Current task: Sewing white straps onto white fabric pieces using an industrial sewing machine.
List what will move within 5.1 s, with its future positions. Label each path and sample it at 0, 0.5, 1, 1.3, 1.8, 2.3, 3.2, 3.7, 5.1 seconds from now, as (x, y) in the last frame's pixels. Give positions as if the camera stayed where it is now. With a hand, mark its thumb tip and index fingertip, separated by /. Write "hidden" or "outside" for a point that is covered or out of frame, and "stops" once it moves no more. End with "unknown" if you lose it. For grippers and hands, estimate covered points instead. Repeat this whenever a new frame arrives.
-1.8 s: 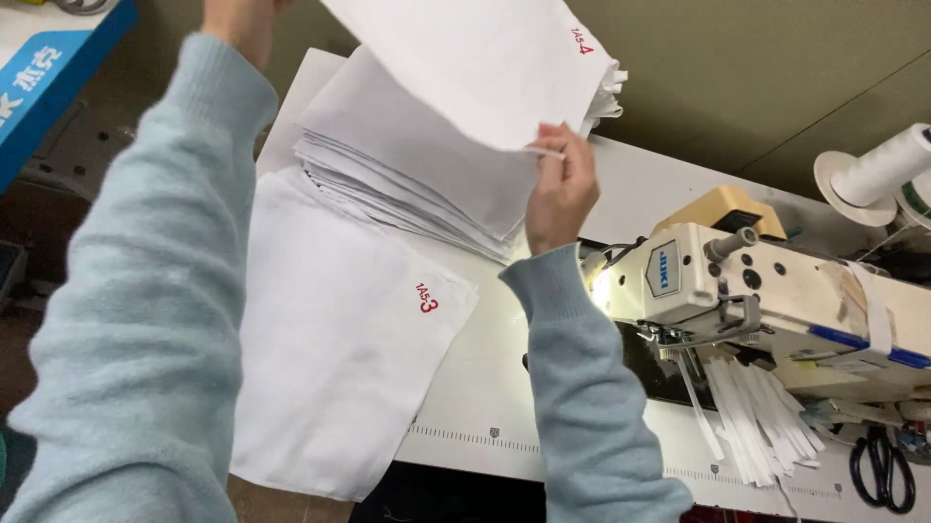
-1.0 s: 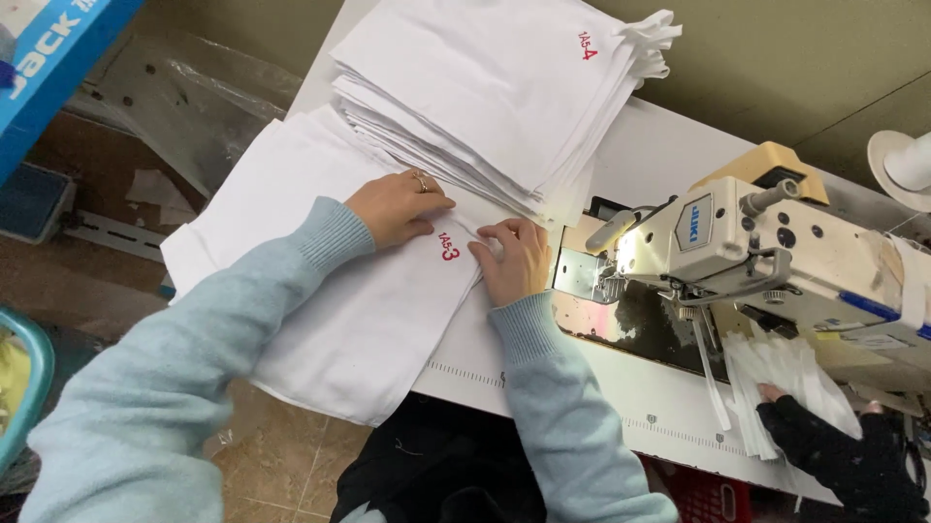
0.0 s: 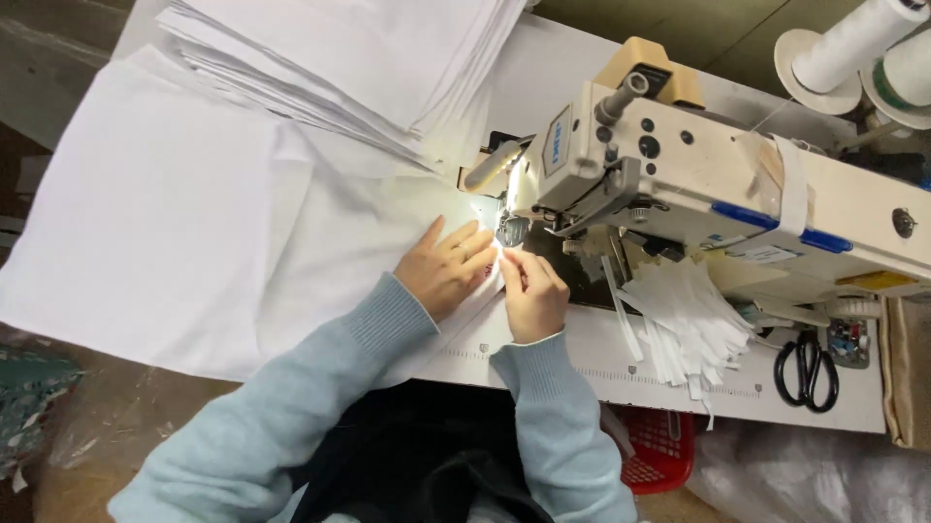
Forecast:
white fabric piece marked 1A5-3: (364, 247) (386, 245) (410, 277) (406, 286) (406, 286) (406, 286) (406, 286) (406, 286) (383, 251)
white strap: hidden hidden (704, 319) (723, 336) (602, 365) (557, 385) (563, 386) (552, 404) (515, 250)
left hand: (484, 272)/(495, 249) (506, 253)/(498, 199) (531, 336)/(531, 295) (606, 380)/(619, 364) (590, 394)/(603, 346) (579, 346)/(573, 341) (560, 381)/(556, 316) (551, 388)/(536, 299) (500, 276)/(510, 259)
right hand: (501, 258)/(507, 250) (512, 261)/(534, 241) (668, 295)/(694, 295) (727, 324)/(741, 322) (623, 371)/(618, 368) (538, 393)/(539, 407) (558, 378)/(554, 385) (561, 384)/(570, 381) (523, 254)/(524, 251)

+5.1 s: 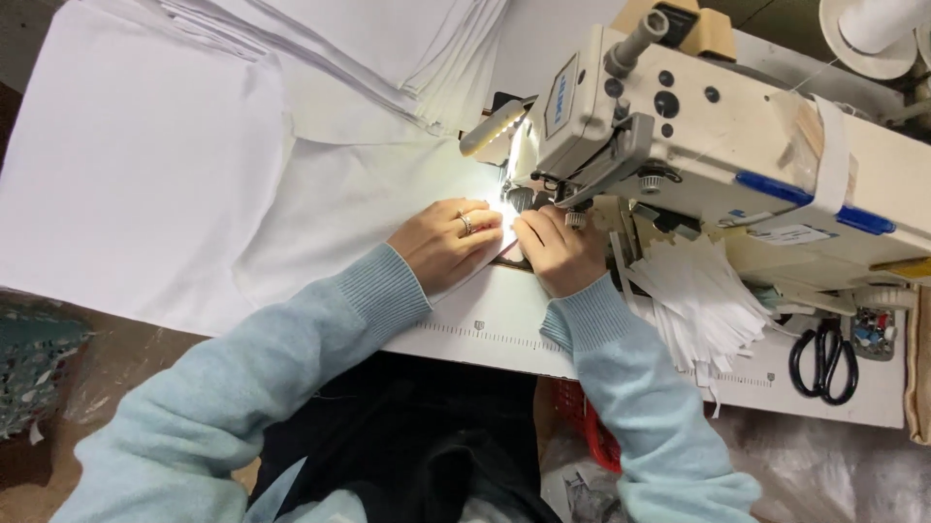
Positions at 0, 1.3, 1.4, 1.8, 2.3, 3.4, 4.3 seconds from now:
white strap: (509, 222) (505, 194) (506, 194) (507, 193) hidden hidden hidden
left hand: (492, 249)/(504, 231) (474, 218)/(493, 196) (475, 217)/(494, 195) (474, 213)/(493, 189) (410, 295)/(422, 259) (484, 230)/(494, 201) (485, 223)/(500, 192)
right hand: (518, 227)/(520, 224) (523, 210)/(509, 196) (538, 205)/(513, 197) (541, 193)/(513, 192) (540, 195)/(524, 193) (505, 243)/(516, 212) (500, 230)/(508, 193)

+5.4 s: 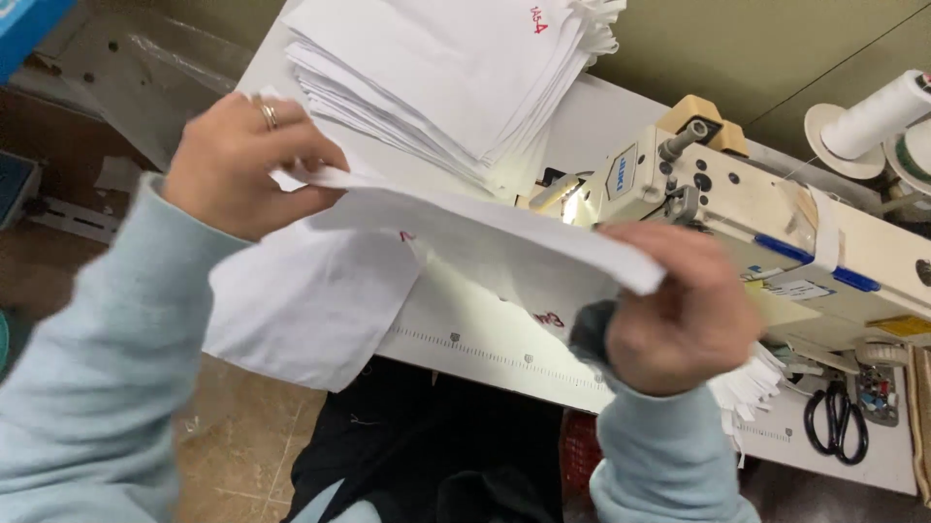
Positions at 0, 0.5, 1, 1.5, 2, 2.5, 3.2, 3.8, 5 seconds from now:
white fabric piece marked 1A5-3: (465, 247) (386, 27) outside (424, 36) (443, 57) stops
white fabric piece marked 1A5-2: (305, 298) (305, 298) (305, 298) (305, 298) (268, 220) (274, 239) (343, 221) (417, 238) (428, 260)
right hand: (644, 246)/(633, 237) outside (513, 20)/(508, 25) (467, 151)/(460, 138) (422, 238)/(437, 230) (421, 240)/(432, 231) (447, 203)/(447, 181) (545, 298)/(558, 280) (605, 394)/(600, 393)

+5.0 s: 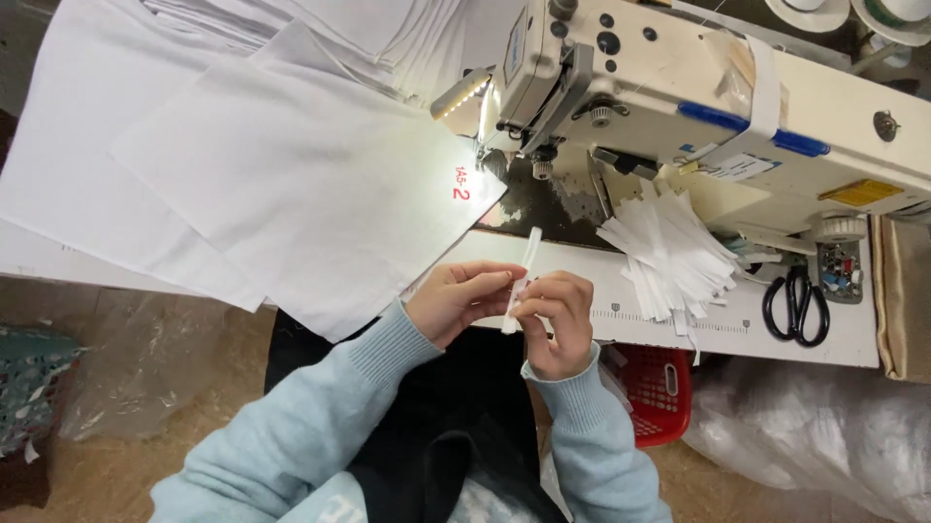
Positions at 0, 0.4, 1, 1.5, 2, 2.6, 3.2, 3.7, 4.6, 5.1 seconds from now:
white fabric piece marked 1A5-2: (305, 182) (305, 182) (305, 182) (305, 182) (305, 182) (305, 182) (305, 182) (290, 155) (276, 144) (280, 144)
white strap: (522, 279) (510, 298) (500, 303) (512, 303) (505, 311) (513, 324) (500, 281) (481, 172) (475, 158) (475, 155)
left hand: (507, 276)/(519, 269) (519, 295)/(510, 277) (504, 277)/(476, 233) (505, 295)/(474, 240) (501, 299)/(476, 236) (506, 317)/(487, 247) (499, 255)/(489, 218) (474, 189)/(477, 180) (463, 177)/(470, 163) (461, 174)/(468, 160)
right hand: (515, 309)/(514, 309) (518, 340)/(512, 334) (490, 341)/(496, 340) (517, 298)/(517, 298) (521, 303)/(533, 278) (524, 329)/(515, 323) (502, 258)/(499, 255) (489, 177)/(490, 175) (474, 172)/(473, 151) (501, 163)/(480, 156)

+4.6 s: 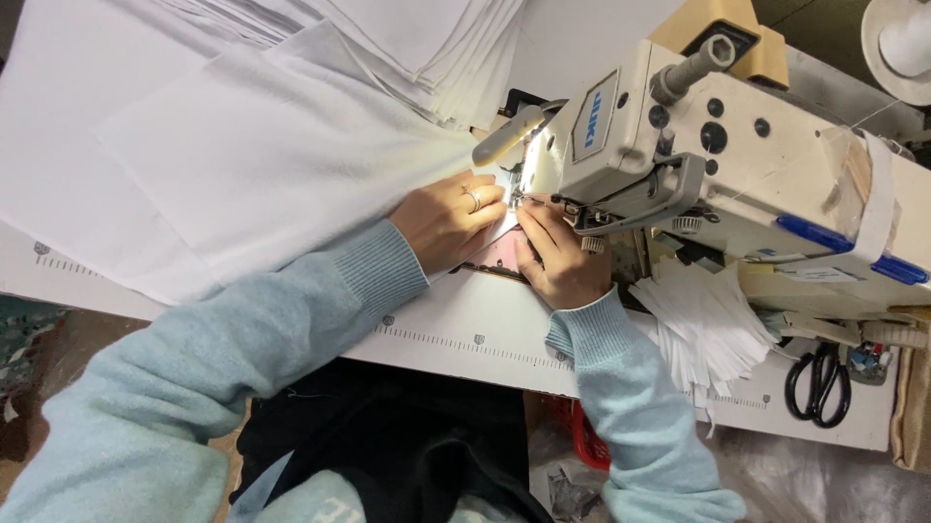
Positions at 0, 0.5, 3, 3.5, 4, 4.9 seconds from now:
white fabric piece marked 1A5-2: (291, 174) (295, 169) outside outside stops
white fabric piece marked 1A5-1: (65, 123) (65, 123) (65, 123) (152, 197) (325, 208) (333, 220)
right hand: (514, 235)/(516, 210) (546, 226)/(521, 209) (364, 25)/outside (381, 284)/(396, 245) (550, 300)/(564, 286) (706, 352)/(730, 364)

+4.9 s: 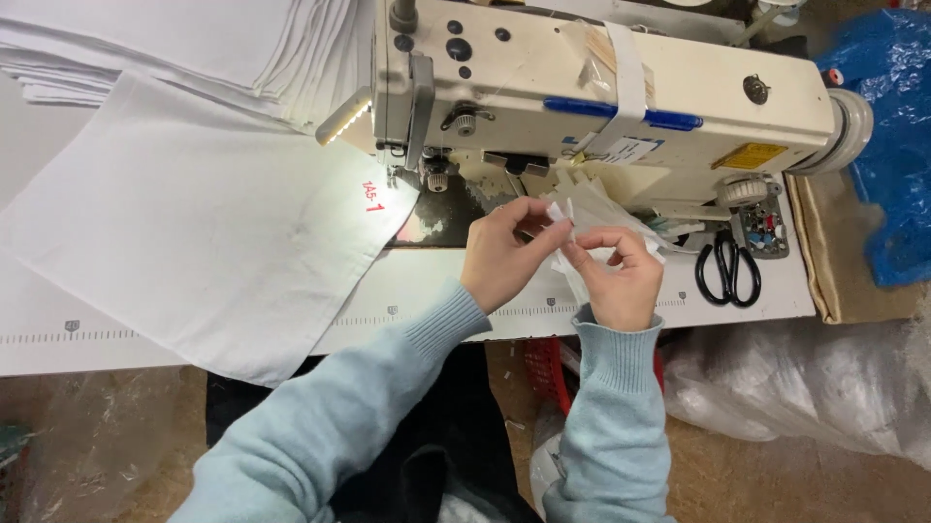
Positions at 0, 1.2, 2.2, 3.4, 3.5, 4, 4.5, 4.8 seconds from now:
white fabric piece marked 1A5-1: (204, 225) (204, 225) (204, 225) (204, 225) (204, 225) (204, 225) (189, 217) (177, 207)
white strap: (564, 240) (498, 302) (419, 312) (438, 318) (437, 321) (446, 316) (426, 253) (385, 204)
left hand: (571, 228)/(552, 209) (465, 239)/(478, 237) (416, 257)/(418, 245) (436, 303)/(443, 291) (436, 307)/(441, 297) (438, 304)/(444, 300) (391, 220)/(389, 213) (366, 220)/(368, 211)
right hand: (559, 243)/(581, 247) (483, 376)/(495, 324) (453, 345)/(437, 334) (443, 300)/(452, 276) (440, 301)/(448, 292) (459, 311)/(452, 291) (425, 236)/(432, 233) (401, 203)/(398, 199)

